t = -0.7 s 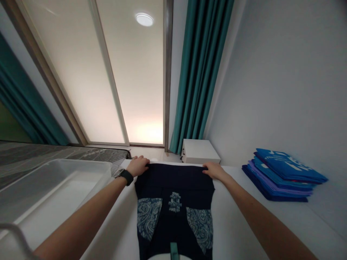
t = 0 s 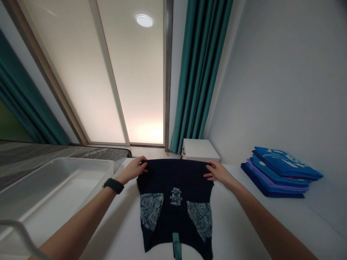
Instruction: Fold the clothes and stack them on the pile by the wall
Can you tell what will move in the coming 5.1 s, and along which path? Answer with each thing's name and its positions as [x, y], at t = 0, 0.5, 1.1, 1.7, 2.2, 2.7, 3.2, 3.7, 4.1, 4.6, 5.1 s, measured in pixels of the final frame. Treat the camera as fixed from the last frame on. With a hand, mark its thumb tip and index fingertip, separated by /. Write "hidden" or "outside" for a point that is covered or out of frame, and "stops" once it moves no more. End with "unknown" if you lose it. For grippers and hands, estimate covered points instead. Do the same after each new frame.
navy T-shirt with paisley sleeves: [176, 199] [176, 208] [176, 195] stops
left hand: [147, 163]/[148, 164] [137, 185]/[139, 185] [140, 197]/[145, 194] [149, 198]/[148, 188] [149, 198]/[147, 192] [145, 194]/[144, 191] [157, 189]/[162, 175] [174, 185]/[175, 174] [174, 185]/[174, 174] [171, 183]/[170, 173] [148, 180]/[152, 171]
right hand: [205, 165]/[205, 165] [216, 186]/[214, 188] [215, 203]/[209, 200] [212, 194]/[208, 189] [215, 196]/[210, 192] [220, 200]/[210, 197] [194, 190]/[189, 179] [178, 183]/[179, 172] [186, 181]/[190, 172] [193, 181]/[197, 171] [194, 181]/[198, 172]

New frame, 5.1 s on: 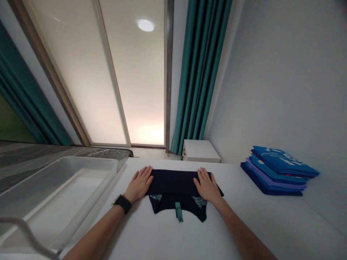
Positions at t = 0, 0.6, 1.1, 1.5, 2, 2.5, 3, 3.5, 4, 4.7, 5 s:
navy T-shirt with paisley sleeves: [177, 190] [178, 190] [178, 193] [180, 154] [180, 180] [180, 184] [178, 183] [179, 187] stops
left hand: [150, 179]/[154, 169] [150, 174]/[153, 170] [149, 176]/[149, 176] [150, 149]/[151, 148] [144, 190]/[149, 190] [153, 187]/[158, 180] [163, 181]/[162, 171] [160, 172]/[161, 167] [152, 167]/[156, 165] [154, 169]/[157, 170] [163, 171]/[165, 168]
right hand: [195, 179]/[198, 170] [203, 176]/[201, 172] [207, 180]/[206, 181] [212, 152]/[209, 151] [218, 196]/[211, 193] [210, 188]/[206, 188] [191, 184]/[190, 173] [200, 174]/[201, 167] [199, 174]/[196, 166] [198, 174]/[195, 167] [199, 174]/[194, 169]

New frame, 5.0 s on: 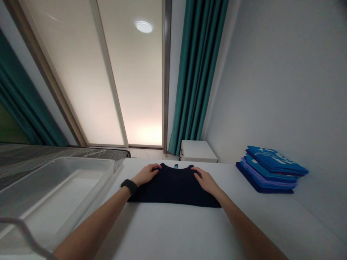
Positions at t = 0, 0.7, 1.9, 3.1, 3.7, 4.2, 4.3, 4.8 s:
navy T-shirt with paisley sleeves: [176, 186] [175, 194] [175, 191] [180, 201] [185, 204] [184, 208] [184, 210] [191, 197]
left hand: [160, 171]/[162, 168] [145, 205]/[149, 202] [155, 174]/[154, 178] [170, 203]/[172, 194] [170, 215]/[174, 205] [168, 212]/[176, 202] [172, 218]/[180, 204] [150, 215]/[164, 217]
right hand: [195, 173]/[190, 169] [212, 210]/[206, 205] [197, 178]/[198, 180] [189, 180]/[189, 170] [188, 177]/[186, 167] [177, 193]/[176, 179] [176, 193]/[176, 180] [187, 183]/[192, 175]

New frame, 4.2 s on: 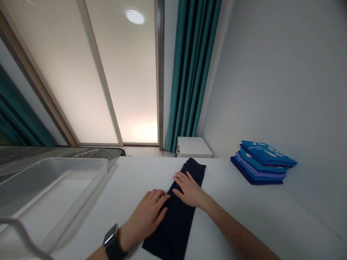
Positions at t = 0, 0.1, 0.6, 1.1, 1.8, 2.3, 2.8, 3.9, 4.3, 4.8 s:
navy T-shirt with paisley sleeves: [181, 204] [181, 206] [186, 193] [186, 190] [186, 191] [187, 190] [186, 191] [184, 190] [185, 190] [178, 193]
left hand: [165, 209]/[172, 199] [169, 214]/[177, 201] [146, 214]/[160, 214] [142, 209]/[155, 208] [153, 215]/[154, 207] [150, 223]/[154, 205] [151, 224]/[153, 216] [138, 194]/[143, 187] [154, 205]/[159, 190] [134, 187]/[138, 176]
right hand: [173, 189]/[172, 176] [172, 190]/[172, 176] [183, 180]/[188, 171] [160, 218]/[154, 218] [164, 211]/[157, 209] [156, 216]/[157, 195] [158, 211]/[157, 193] [160, 213]/[156, 195] [159, 212]/[158, 193] [175, 191]/[174, 178]

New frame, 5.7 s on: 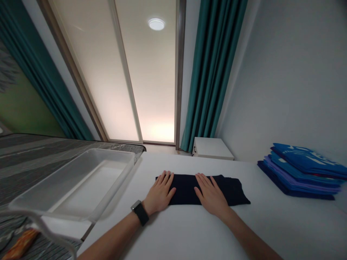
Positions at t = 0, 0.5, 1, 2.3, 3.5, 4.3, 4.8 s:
navy T-shirt with paisley sleeves: [199, 190] [199, 190] [199, 190] [199, 190] [180, 188] stops
left hand: [176, 189]/[174, 174] [168, 185]/[171, 173] [154, 175]/[158, 167] [181, 188]/[182, 173] [205, 177]/[208, 174] [213, 182]/[210, 182] [216, 184]/[212, 185]

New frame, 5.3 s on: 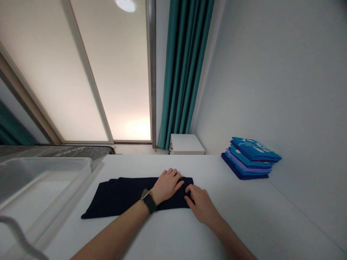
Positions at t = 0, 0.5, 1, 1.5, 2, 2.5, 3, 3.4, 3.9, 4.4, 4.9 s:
navy T-shirt with paisley sleeves: [144, 195] [144, 195] [148, 195] [148, 195] [153, 198] [160, 200] [169, 199] [168, 199] [167, 194] [167, 186] [167, 186]
left hand: [184, 182]/[181, 181] [164, 174]/[163, 177] [137, 175]/[134, 180] [127, 177]/[123, 183] [133, 186]/[134, 190] [139, 210]/[138, 212] [152, 220]/[158, 218] [139, 188]/[143, 187] [145, 161]/[151, 161] [153, 159]/[159, 157] [153, 158]/[158, 157]
right hand: [189, 196]/[186, 195] [188, 191]/[187, 196] [172, 175]/[170, 175] [171, 177]/[171, 179] [171, 189]/[171, 180] [167, 178]/[166, 174] [156, 177]/[159, 164] [153, 181]/[155, 168] [164, 167]/[161, 161] [160, 159]/[160, 160] [161, 159]/[163, 161]

